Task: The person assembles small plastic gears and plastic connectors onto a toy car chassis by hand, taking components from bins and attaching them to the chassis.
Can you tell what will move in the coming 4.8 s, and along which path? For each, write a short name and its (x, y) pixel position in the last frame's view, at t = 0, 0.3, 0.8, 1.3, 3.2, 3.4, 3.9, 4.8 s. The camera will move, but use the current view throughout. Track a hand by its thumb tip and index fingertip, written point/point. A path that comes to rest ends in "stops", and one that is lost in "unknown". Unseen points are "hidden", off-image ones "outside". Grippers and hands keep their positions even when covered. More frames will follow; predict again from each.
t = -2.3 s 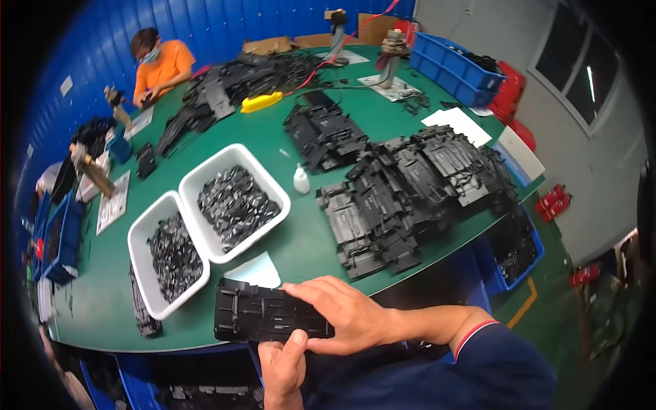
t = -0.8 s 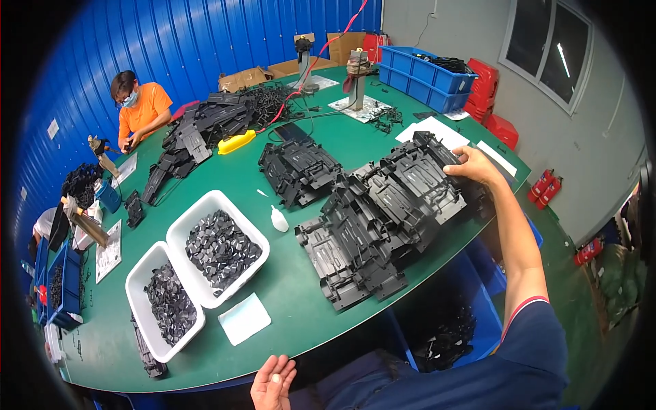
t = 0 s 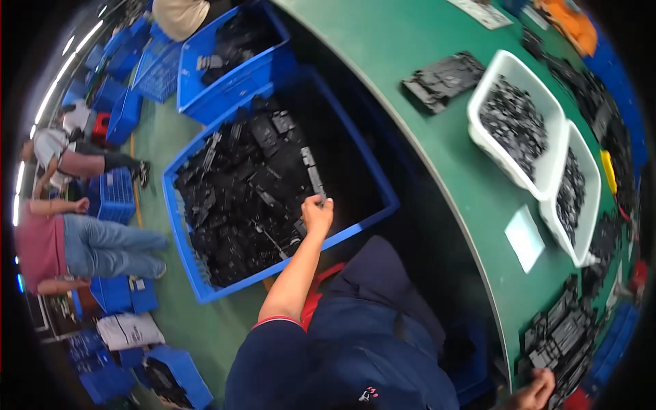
black toy car chassis: hidden hidden hidden (385, 205) (447, 257) (445, 248) (445, 242) (451, 233)
small black plastic piece: hidden hidden hidden hidden (594, 231) (568, 267) (502, 286) (549, 252)
left hand: (330, 200)/(319, 198) (326, 191)/(303, 186) (328, 199)/(326, 199) (384, 226)/(393, 200) (423, 234)/(452, 224) (417, 230)/(456, 218) (428, 228)/(455, 210) (436, 225)/(445, 180)
right hand: (550, 373)/(546, 370) (499, 347)/(500, 345) (507, 330)/(513, 327) (576, 227)/(575, 222) (594, 235)/(597, 227) (569, 274)/(576, 264) (504, 292)/(506, 279) (552, 259)/(553, 249)

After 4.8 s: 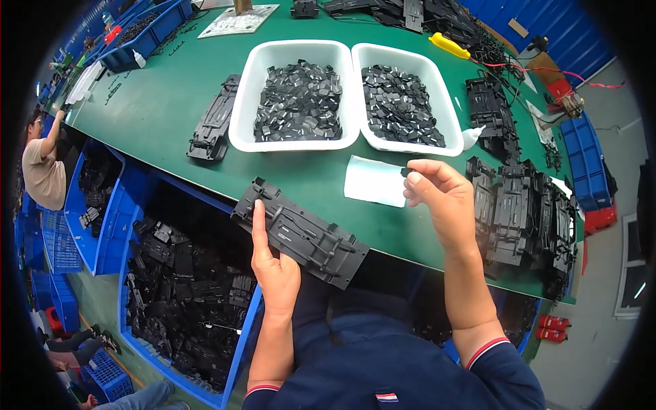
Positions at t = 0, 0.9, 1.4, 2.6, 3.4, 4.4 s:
black toy car chassis: (300, 234) (265, 230) (287, 249) (281, 231) (293, 229) (289, 228)
small black plastic piece: (406, 172) (400, 173) (382, 172) (388, 217) (386, 252) (375, 249)
left hand: (285, 237)/(258, 201) (272, 242)/(197, 233) (282, 257)/(270, 226) (282, 241)/(273, 217) (315, 242)/(292, 215) (324, 255)/(308, 234)
right hand: (413, 175)/(409, 165) (404, 178)/(402, 170) (388, 174)/(385, 166) (394, 225)/(393, 219) (392, 259)/(392, 258) (385, 259)/(378, 253)

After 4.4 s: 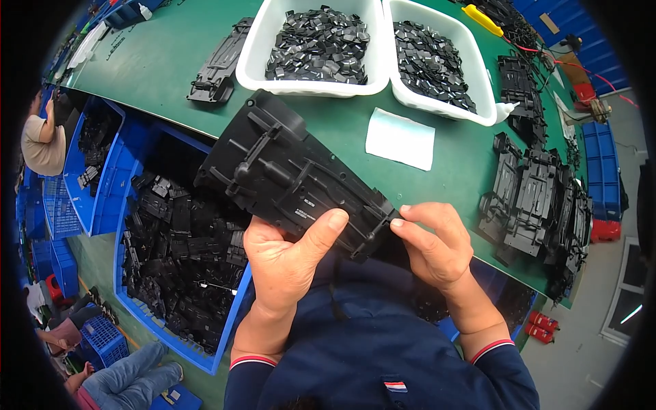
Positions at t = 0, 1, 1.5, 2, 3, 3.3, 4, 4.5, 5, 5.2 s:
black toy car chassis: (299, 179) (301, 192) (310, 199) (310, 217) (308, 187) (310, 184) (283, 167) (244, 199) (242, 236) (240, 252)
small black plastic piece: (396, 215) (395, 211) (394, 212) (392, 214) (383, 205) (384, 204) hidden hidden hidden hidden
left hand: (340, 216)/(323, 188) (340, 221)/(325, 199) (346, 228)/(332, 205) (353, 240)/(340, 214) (350, 213)/(346, 194) (352, 214)/(350, 198) (323, 196)/(314, 174) (308, 220)/(299, 200) (291, 252)/(282, 235) (285, 267)/(271, 252)
right hand: (404, 227)/(399, 220) (398, 219)/(402, 216) (401, 217)/(402, 223) (399, 218)/(402, 224) (391, 207)/(392, 214) (392, 206)/(394, 214) (440, 93)/(445, 84) (444, 88)/(443, 85) (448, 72)/(444, 68) (446, 74)/(440, 65)

